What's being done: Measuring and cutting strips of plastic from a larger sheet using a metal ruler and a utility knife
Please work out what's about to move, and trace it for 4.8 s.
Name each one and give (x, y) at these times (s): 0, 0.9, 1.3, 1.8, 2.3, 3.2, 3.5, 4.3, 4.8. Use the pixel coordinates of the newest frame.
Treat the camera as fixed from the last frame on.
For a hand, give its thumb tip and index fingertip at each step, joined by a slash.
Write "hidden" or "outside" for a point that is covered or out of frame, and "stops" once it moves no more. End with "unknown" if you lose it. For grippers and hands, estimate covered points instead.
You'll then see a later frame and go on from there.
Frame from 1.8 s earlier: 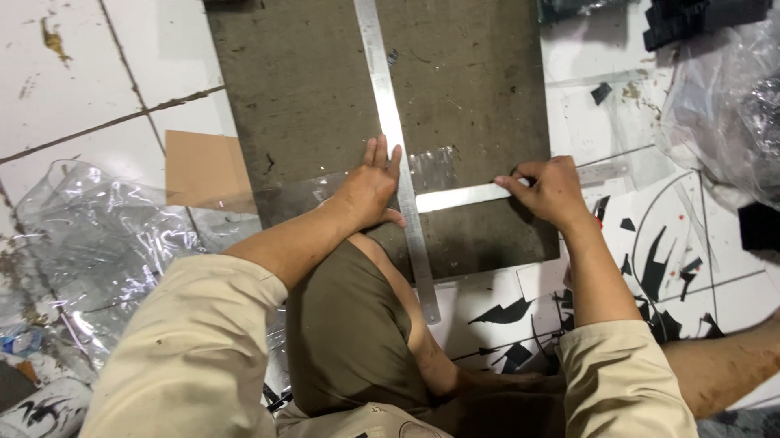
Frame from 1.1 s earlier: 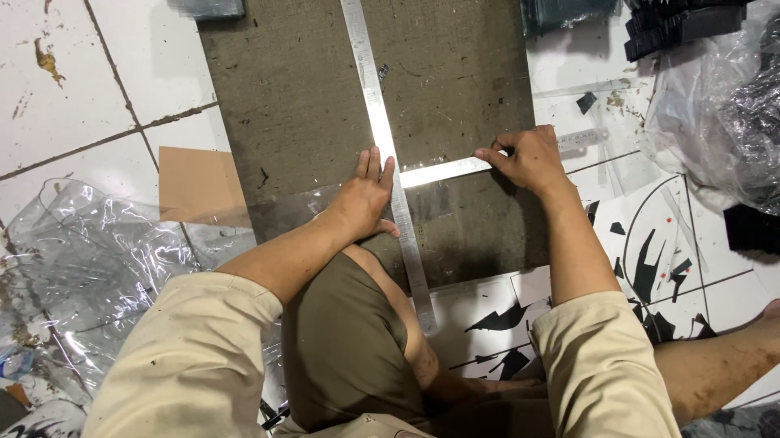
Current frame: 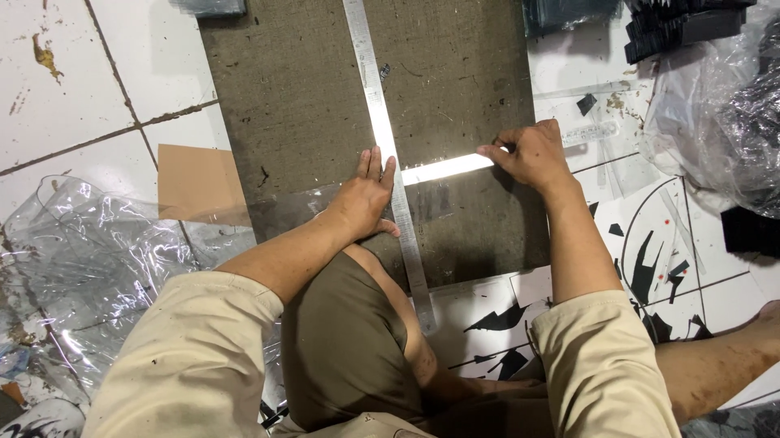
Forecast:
short steel ruler: (507, 155) (509, 154) (489, 147) (492, 177) stops
red utility knife: hidden hidden (587, 227) (573, 249) (463, 236) (430, 272) (439, 234) (432, 271) (412, 192)
left hand: (395, 239)/(391, 160) (394, 238)/(390, 160) (395, 238)/(390, 159) (397, 239)/(388, 161) (397, 218)/(391, 166) (397, 233)/(392, 162) (395, 230)/(389, 162) stops
right hand: (483, 152)/(499, 157) (483, 151)/(499, 159) (492, 140)/(507, 153) (549, 248)/(585, 243) (459, 245)/(465, 212) (439, 295)/(431, 254) (447, 253)/(439, 215) (445, 298)/(435, 260) (421, 210)/(414, 177)

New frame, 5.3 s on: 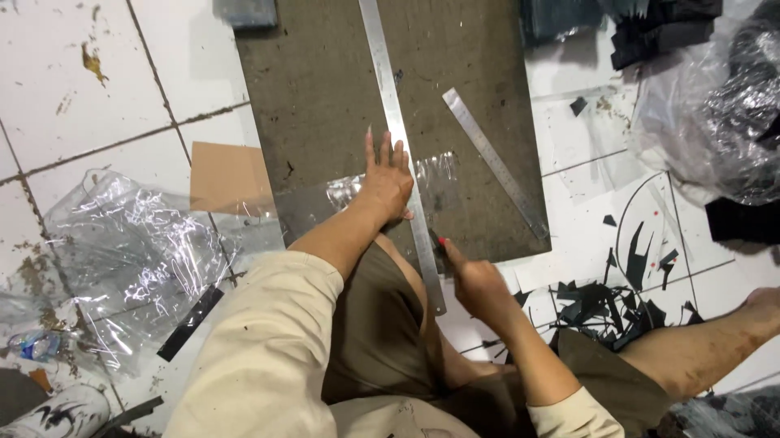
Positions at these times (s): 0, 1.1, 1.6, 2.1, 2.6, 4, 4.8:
long steel ruler: (401, 146) (401, 146) (401, 146) (401, 146) (401, 146) (452, 179) (448, 167)
short steel ruler: (495, 164) (495, 164) (495, 164) (495, 164) (495, 164) (495, 164) (512, 167)
red utility knife: (447, 249) (548, 242) (605, 239) (609, 266) stops
long clear plastic strip: (331, 202) (331, 202) (331, 202) (331, 202) (304, 213) (364, 221) (371, 213)
small clear plastic piece: hidden (441, 174) (441, 181) outside outside outside hidden
left hand: (411, 218)/(403, 156) (426, 208)/(415, 149) (431, 175)/(426, 146) outside (289, 191)/(253, 147) (427, 221)/(432, 174) (444, 248)/(442, 173)
right hand: (457, 270)/(444, 236) (531, 244)/(530, 210) (557, 236)/(576, 216) (468, 210)/(479, 190) (459, 212)/(469, 197) (444, 292)/(457, 265) (534, 194)/(534, 188)

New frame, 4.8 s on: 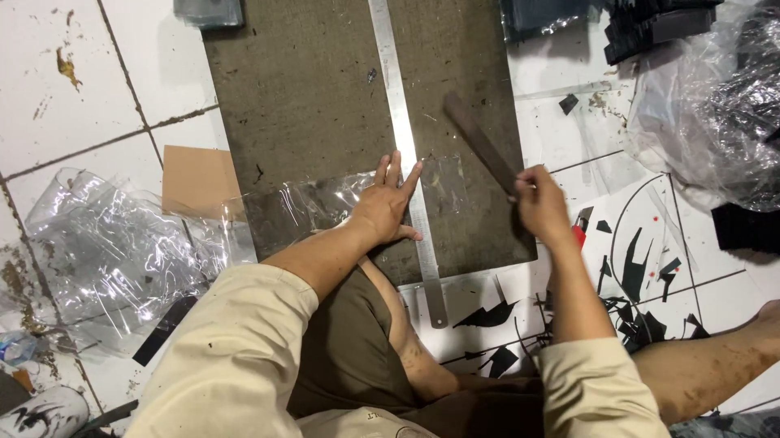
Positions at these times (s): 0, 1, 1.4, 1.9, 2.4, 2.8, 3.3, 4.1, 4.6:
short steel ruler: (494, 158) (527, 198) (523, 201) (523, 202) (523, 202) (524, 201) (519, 168) stops
right hand: (518, 186)/(518, 180) (509, 195)/(525, 198) (509, 198)/(526, 201) (508, 197)/(526, 201) (507, 197)/(525, 201) (507, 198)/(525, 203) (507, 165)/(522, 170) (503, 163)/(522, 169) (502, 160)/(521, 166)

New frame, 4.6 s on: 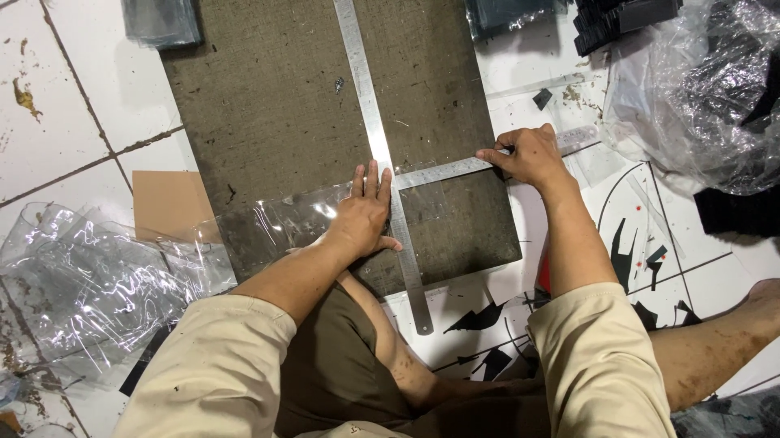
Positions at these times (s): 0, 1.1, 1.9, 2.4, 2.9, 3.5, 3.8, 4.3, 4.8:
long steel ruler: (383, 164) (384, 163) (364, 162) stops
short steel ruler: (498, 159) (501, 161) (447, 177) stops
red utility knife: (544, 269) (544, 269) (559, 246) (392, 208) (401, 227) (395, 196) (399, 215) (416, 234) (405, 230)
left hand: (399, 252)/(386, 171) (399, 252)/(385, 170) (396, 237)/(384, 176) (395, 236)/(385, 175) (398, 233)/(387, 168) stops
right hand: (481, 157)/(501, 161) (481, 153)/(500, 156) (557, 236)/(563, 226) (414, 214)/(412, 181) (426, 248)/(415, 206) (419, 205)/(412, 174) (419, 233)/(410, 194) (435, 246)/(426, 198) (420, 246)/(408, 204)

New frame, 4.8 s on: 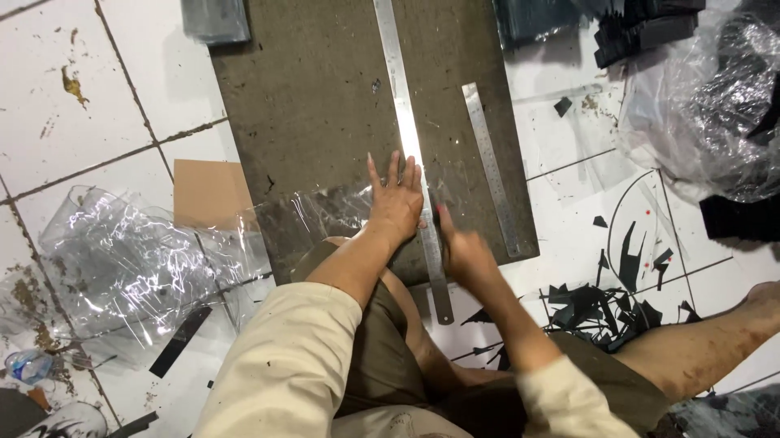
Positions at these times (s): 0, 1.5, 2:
red utility knife: (444, 224) (454, 182) (458, 180)
small clear plastic piece: (448, 191) outside outside
left hand: (423, 228)/(415, 169) (201, 12)/outside (374, 195)/(371, 157)
right hand: (445, 244)/(433, 205) (454, 196)/(461, 183) (451, 188)/(464, 177)

